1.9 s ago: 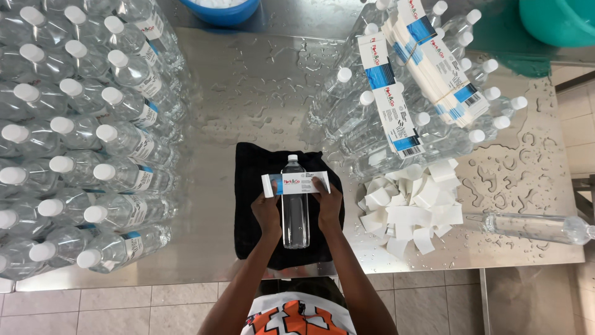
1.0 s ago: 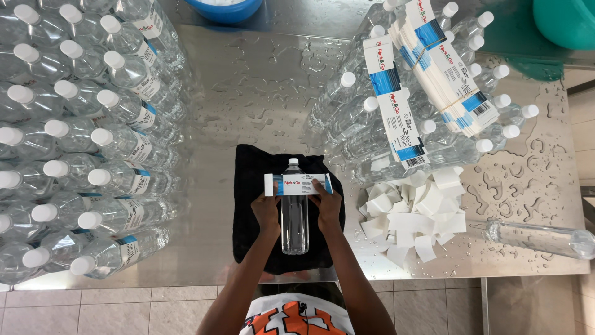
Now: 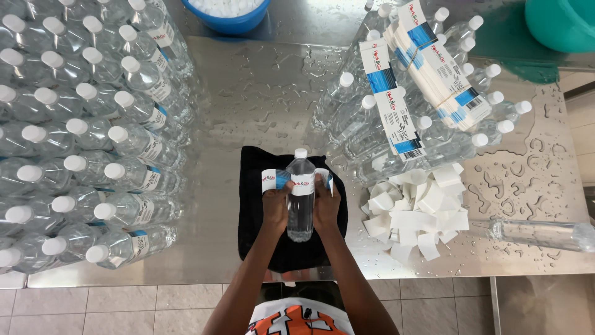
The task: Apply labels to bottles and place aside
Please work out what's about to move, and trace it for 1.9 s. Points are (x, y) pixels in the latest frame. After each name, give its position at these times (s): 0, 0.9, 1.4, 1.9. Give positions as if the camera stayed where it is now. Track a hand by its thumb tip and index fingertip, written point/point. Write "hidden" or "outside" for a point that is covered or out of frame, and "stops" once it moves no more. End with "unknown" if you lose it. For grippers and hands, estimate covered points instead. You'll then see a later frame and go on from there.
clear water bottle with white cap: (300, 197) (311, 218) (310, 221) (306, 220)
white and blue bottle label: (300, 183) (309, 230) (308, 231) (292, 225)
left hand: (295, 174)/(290, 185) (306, 227)/(296, 197) (307, 230)/(297, 200) (301, 232)/(292, 243)
right hand: (315, 174)/(315, 174) (331, 227)/(344, 215) (341, 208)/(319, 187) (328, 198)/(298, 188)

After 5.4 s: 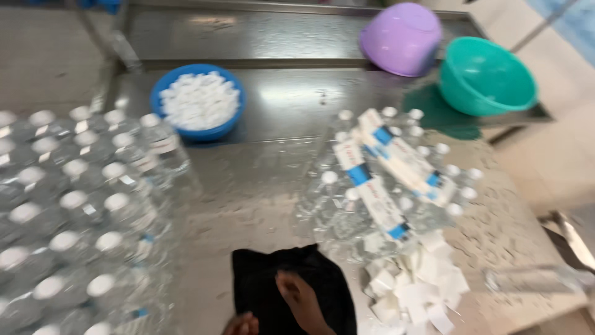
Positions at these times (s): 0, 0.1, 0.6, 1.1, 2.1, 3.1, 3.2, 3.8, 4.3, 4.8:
clear water bottle with white cap: (315, 197) (315, 197) (314, 198) (282, 221) (307, 315) (311, 328) stops
white and blue bottle label: hidden hidden hidden (382, 208) (417, 269) outside outside outside outside (422, 333)
left hand: (247, 316)/(253, 307) (261, 287)/(259, 273) (316, 206)/(306, 171) (284, 224)/(264, 205) (308, 295)/(278, 273) outside outside outside outside/(401, 334) (437, 325)/(438, 317)
right hand: (281, 287)/(278, 276) (325, 312)/(321, 308) (406, 248)/(392, 238) (407, 235)/(408, 238) (460, 273)/(451, 244) outside outside outside (437, 311)/(428, 303) (433, 331)/(421, 313)

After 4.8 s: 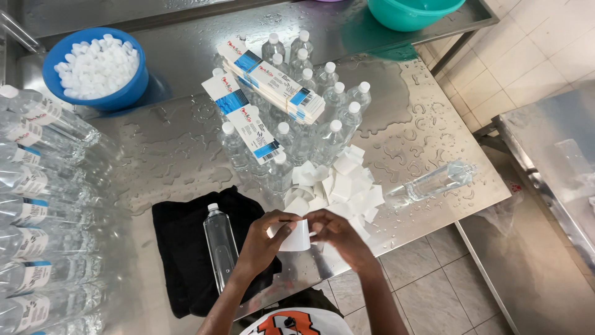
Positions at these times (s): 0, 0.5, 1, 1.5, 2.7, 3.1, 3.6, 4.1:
white and blue bottle label: (293, 235) (303, 234) (307, 234) (316, 247) (335, 236) (327, 243) (323, 251) (318, 248)
small white backing paper piece: hidden hidden (287, 248) (257, 220) hidden hidden hidden hidden
left hand: (294, 224)/(301, 219) (292, 233)/(294, 224) (282, 245)/(288, 238) (249, 215)/(258, 216) (318, 236)/(329, 228) (311, 239)/(322, 234) (301, 234)/(311, 242) (302, 227)/(304, 235)
right hand: (309, 233)/(304, 222) (313, 230)/(310, 233) (295, 244)/(289, 239) (350, 251)/(353, 258) (350, 235)/(343, 234) (342, 242)/(335, 243) (337, 246)/(331, 249) (335, 247)/(330, 249)

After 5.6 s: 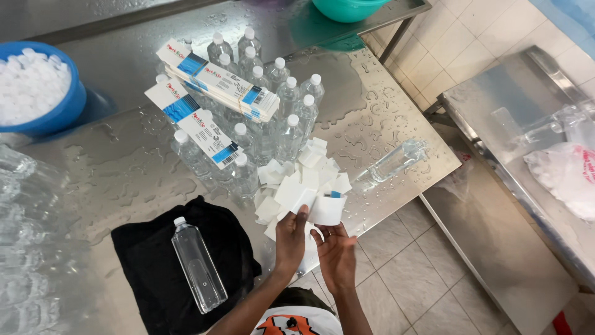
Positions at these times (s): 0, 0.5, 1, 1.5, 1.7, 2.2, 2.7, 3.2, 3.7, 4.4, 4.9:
white and blue bottle label: (326, 209) (329, 209) (392, 210) (306, 201) (240, 207) (200, 261) (190, 276) (189, 271) (193, 245) (193, 240) (197, 240)
white backing paper strip: (299, 200) (282, 198) (285, 183) hidden hidden hidden hidden hidden hidden hidden hidden
left hand: (303, 210)/(294, 230) (278, 197)/(288, 199) (272, 179)/(276, 183) (286, 240)/(278, 209) (233, 249)/(226, 217) (174, 262)/(179, 242) (187, 282)/(180, 259) (176, 282)/(195, 272) (169, 254)/(170, 250) (166, 245)/(172, 249) (174, 245)/(179, 249)
right hand: (355, 237)/(333, 221) (338, 215)/(334, 211) (396, 215)/(393, 209) (287, 215)/(294, 192) (221, 251)/(230, 221) (203, 254)/(195, 235) (197, 259)/(201, 258) (214, 245)/(205, 253) (213, 229)/(215, 232) stops

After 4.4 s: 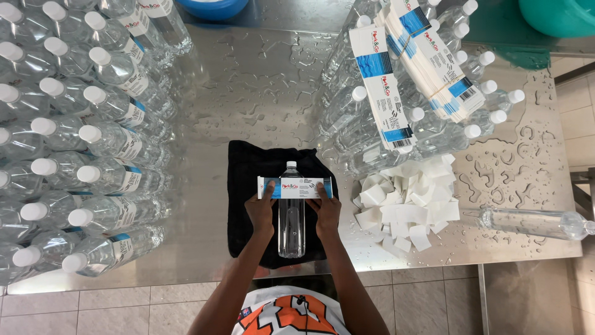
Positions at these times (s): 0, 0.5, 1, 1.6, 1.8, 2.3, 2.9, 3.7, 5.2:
clear water bottle with white cap: (291, 211) (292, 212) (292, 211) (291, 195) (292, 206) (294, 213) (294, 220) (292, 218) (294, 224)
white and blue bottle label: (294, 188) (294, 189) (292, 191) (291, 201) (292, 221) (279, 222) (292, 236) (278, 227) (292, 237)
left hand: (275, 182)/(273, 186) (276, 184)/(275, 188) (289, 187)/(280, 188) (284, 193)/(275, 172) (287, 215)/(279, 181) (288, 227)/(284, 197) (296, 241)/(276, 200) (293, 228)/(270, 202) (275, 226)/(286, 203)
right hand: (318, 185)/(314, 188) (316, 186)/(313, 188) (301, 187)/(310, 184) (298, 191)/(307, 173) (310, 194)/(308, 180) (309, 190)/(311, 176) (325, 238)/(322, 214) (321, 202)/(289, 186) (273, 227)/(291, 203)

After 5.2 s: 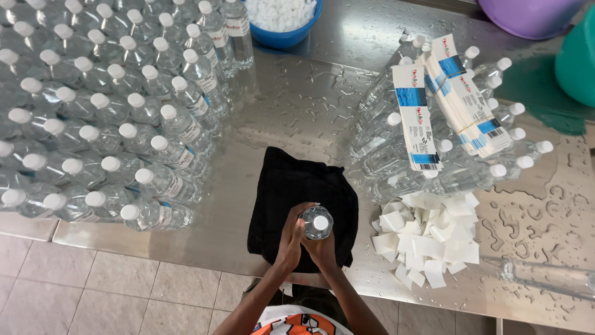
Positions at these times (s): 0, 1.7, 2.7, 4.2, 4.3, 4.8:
clear water bottle with white cap: (316, 223) (239, 56) (242, 62) stops
white and blue bottle label: (313, 233) (236, 57) stops
loose stack of labels: (416, 117) (416, 117) (416, 117) (395, 130) (406, 128) (454, 115)
rubber-banded bundle of labels: (465, 99) (465, 99) (465, 99) (503, 96) (502, 94) (533, 98)
left hand: (300, 219)/(312, 204) (235, 223)/(240, 210) (377, 133)/(360, 110) (402, 104)/(387, 96) (411, 105)/(397, 98) (446, 94)/(427, 89)
right hand: (292, 230)/(313, 212) (234, 89)/(256, 66) (430, 190)/(443, 170) (487, 114)/(517, 78) (483, 115)/(518, 76) (496, 134)/(498, 118)

